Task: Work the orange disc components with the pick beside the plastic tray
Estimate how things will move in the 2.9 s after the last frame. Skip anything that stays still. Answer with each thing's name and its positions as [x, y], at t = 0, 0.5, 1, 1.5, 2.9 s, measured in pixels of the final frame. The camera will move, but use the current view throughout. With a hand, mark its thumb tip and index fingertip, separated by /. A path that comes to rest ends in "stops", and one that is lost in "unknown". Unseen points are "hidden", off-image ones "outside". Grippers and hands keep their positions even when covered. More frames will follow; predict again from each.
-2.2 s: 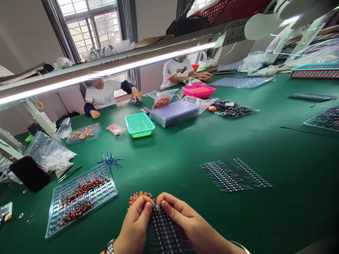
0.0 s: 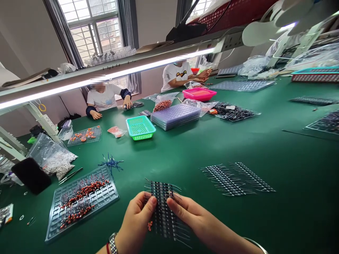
black circuit board panel with wire leads: [164, 210] [164, 213] [162, 205] [162, 209] [156, 197]
left hand: [158, 197]/[159, 207] [157, 199]/[159, 209] [157, 202]/[162, 207] [157, 207]/[164, 207] [157, 202]/[160, 210]
right hand: [165, 197]/[151, 201] [165, 200]/[151, 204] [165, 196]/[149, 197] [166, 205]/[148, 201] [163, 207]/[155, 215]

